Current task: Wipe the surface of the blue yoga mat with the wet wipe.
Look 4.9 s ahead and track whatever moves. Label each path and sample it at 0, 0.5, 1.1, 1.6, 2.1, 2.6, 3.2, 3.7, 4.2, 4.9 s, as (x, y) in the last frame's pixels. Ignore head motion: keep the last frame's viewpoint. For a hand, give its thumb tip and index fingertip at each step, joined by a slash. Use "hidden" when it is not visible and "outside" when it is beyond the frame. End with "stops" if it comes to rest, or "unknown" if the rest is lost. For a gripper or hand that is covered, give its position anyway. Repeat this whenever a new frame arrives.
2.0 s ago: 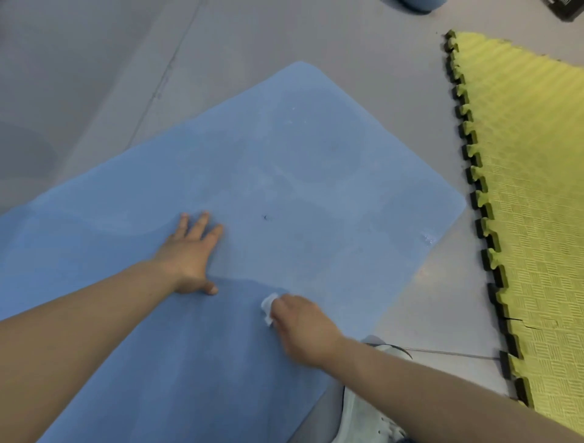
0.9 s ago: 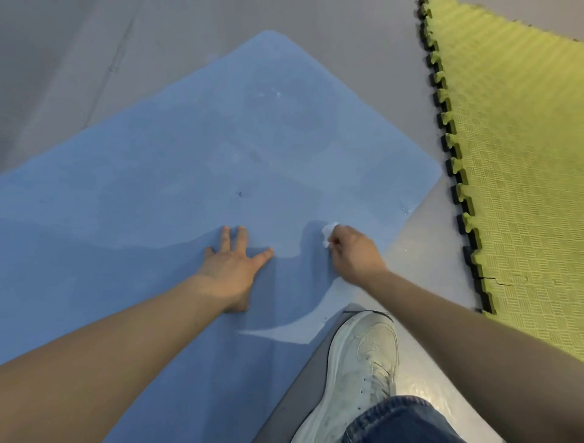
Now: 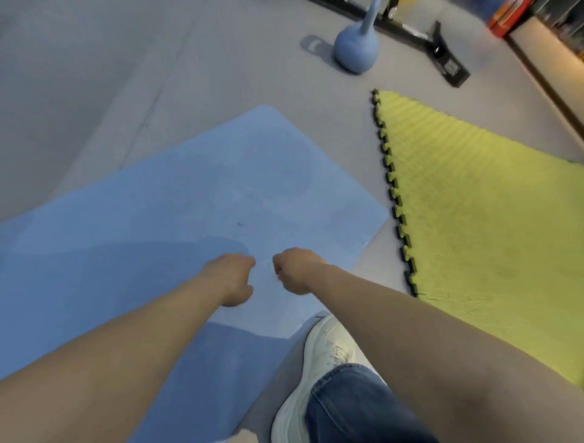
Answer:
white wet wipe: (276, 273) (290, 246) (322, 210) (320, 240) (342, 220) (329, 246) (338, 257) (341, 258) (354, 236) (360, 218)
left hand: (253, 283)/(251, 259) (236, 281)/(225, 258) (310, 242)/(292, 225) (286, 268)/(298, 232) (294, 269)/(299, 230) (314, 263)/(319, 228) (315, 257)/(320, 229) (315, 257)/(321, 229) (315, 260)/(320, 229) (327, 246)/(321, 223)
right hand: (285, 275)/(281, 271) (297, 244)/(291, 241) (327, 210)/(316, 205) (325, 241)/(320, 244) (349, 222)/(347, 222) (335, 248)/(333, 246) (343, 257)/(339, 259) (349, 259)/(344, 259) (361, 243)/(357, 238) (367, 222)/(363, 222)

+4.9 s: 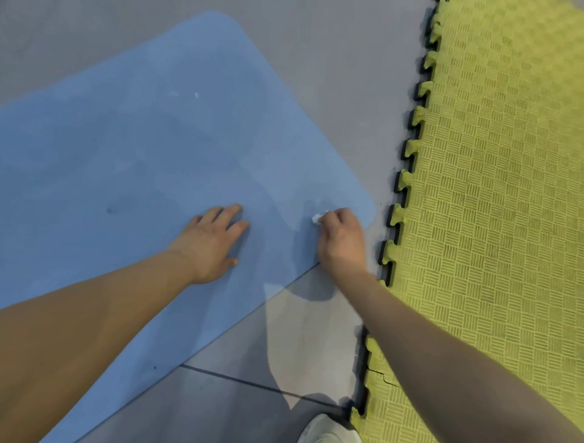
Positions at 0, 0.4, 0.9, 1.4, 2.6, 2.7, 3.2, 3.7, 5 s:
white wet wipe: (318, 218) (351, 203) (322, 189) (254, 192) (272, 133) (283, 130) (221, 162) (44, 115) (248, 97)
left hand: (239, 258)/(245, 220) (239, 261)/(223, 192) (224, 237)/(218, 173) (217, 232)/(218, 175) (218, 227)/(217, 171) (218, 228)/(218, 172) (185, 198)/(184, 184) (53, 118)/(62, 103) (163, 154)/(149, 128)
right hand: (326, 227)/(323, 224) (360, 215)/(355, 206) (333, 200)/(324, 193) (265, 195)/(261, 192) (280, 141)/(279, 140) (297, 135)/(293, 131) (230, 161)/(222, 156) (9, 104)/(35, 94) (248, 99)/(246, 100)

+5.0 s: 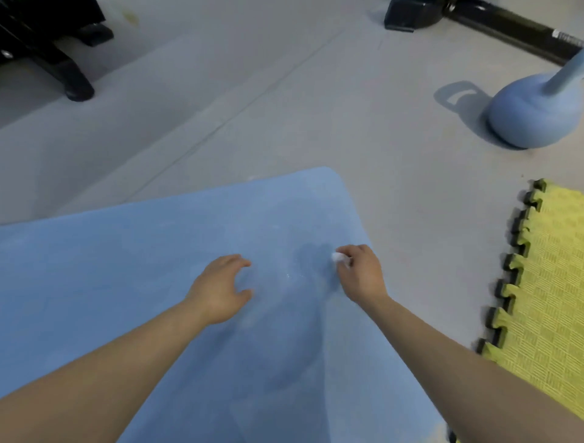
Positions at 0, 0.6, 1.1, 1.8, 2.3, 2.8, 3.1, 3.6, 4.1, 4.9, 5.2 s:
white wet wipe: (339, 258) (270, 296) (331, 252) (298, 249) (333, 228) (301, 218) (277, 217) (308, 196) (302, 186) (256, 186) (243, 186)
left hand: (251, 291)/(248, 260) (252, 312)/(249, 249) (251, 313)/(250, 247) (240, 301)/(238, 238) (239, 304)/(229, 230) (231, 286)/(225, 223) (231, 285)/(217, 216) (224, 272)/(217, 215) stops
right hand: (339, 260)/(336, 258) (275, 302)/(271, 297) (341, 265)/(335, 259) (305, 258)/(302, 255) (341, 232)/(337, 229) (311, 227)/(308, 225) (283, 229)/(279, 226) (314, 199)/(310, 197) (308, 191)/(304, 190) (260, 189)/(255, 188) (250, 191)/(246, 189)

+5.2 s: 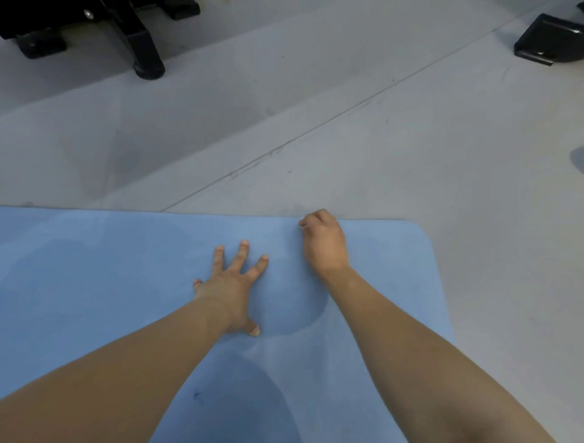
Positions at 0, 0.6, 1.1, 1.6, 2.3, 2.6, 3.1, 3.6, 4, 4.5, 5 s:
white wet wipe: (303, 225) (342, 232) (409, 248) (391, 299) (408, 253) (412, 264) (419, 251) (415, 249) (407, 333) (395, 417) outside
left hand: (257, 334)/(265, 256) (257, 336)/(265, 257) (326, 367)/(343, 297) (336, 387)/(352, 303) (338, 389)/(354, 304) (339, 389)/(354, 303) (339, 390)/(354, 303) (339, 390)/(354, 303) (339, 390)/(355, 303) (336, 375)/(366, 339) outside/(370, 357)
right hand: (310, 234)/(306, 230) (349, 244)/(344, 241) (422, 253)/(411, 242) (396, 302)/(390, 309) (416, 256)/(413, 257) (420, 270)/(417, 276) (427, 259)/(425, 264) (427, 259)/(418, 254) (417, 345)/(410, 340) (403, 420)/(399, 426) outside

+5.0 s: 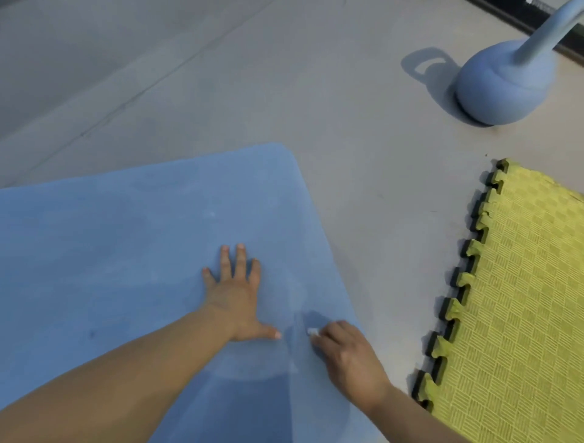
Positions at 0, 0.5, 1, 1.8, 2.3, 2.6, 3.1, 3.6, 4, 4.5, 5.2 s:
white wet wipe: (313, 332) (311, 265) (303, 221) (298, 213) (294, 240) (323, 325) (331, 305) (344, 321) (370, 431) (365, 391) (335, 371)
left hand: (279, 334)/(253, 257) (273, 336)/(286, 263) (272, 339)/(284, 265) (273, 338)/(284, 263) (273, 339)/(285, 264) (269, 326)/(290, 278) (301, 399)/(312, 314) (305, 403)/(338, 342) (300, 398)/(335, 340) (279, 417)/(313, 341) (186, 416)/(221, 328)
right hand: (320, 340)/(316, 343) (321, 278)/(315, 272) (317, 234)/(310, 228) (311, 224)/(306, 223) (308, 250)/(301, 246) (331, 335)/(325, 328) (341, 316)/(335, 313) (352, 330)/(347, 326) outside/(369, 435) (373, 406)/(366, 396) (337, 384)/(333, 375)

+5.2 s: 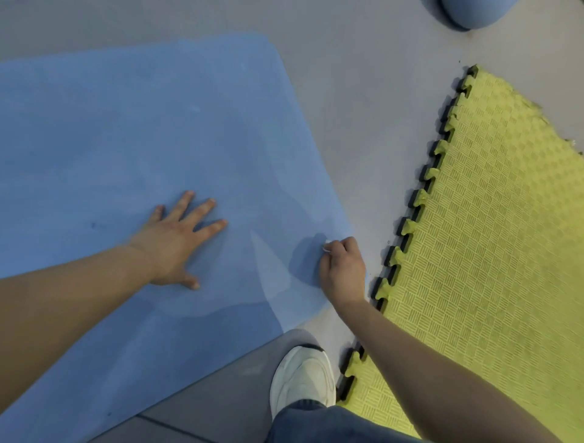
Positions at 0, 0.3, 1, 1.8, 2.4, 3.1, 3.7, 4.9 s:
white wet wipe: (327, 247) (230, 270) (184, 242) (178, 166) (42, 147) (7, 103) outside hidden
left hand: (202, 285)/(224, 216) (168, 282)/(184, 206) (118, 280)/(125, 203) outside outside outside outside unknown
right hand: (329, 256)/(325, 250) (235, 278)/(237, 279) (188, 246)/(188, 244) (179, 170)/(177, 169) (47, 150)/(49, 151) (18, 105)/(13, 102) outside outside

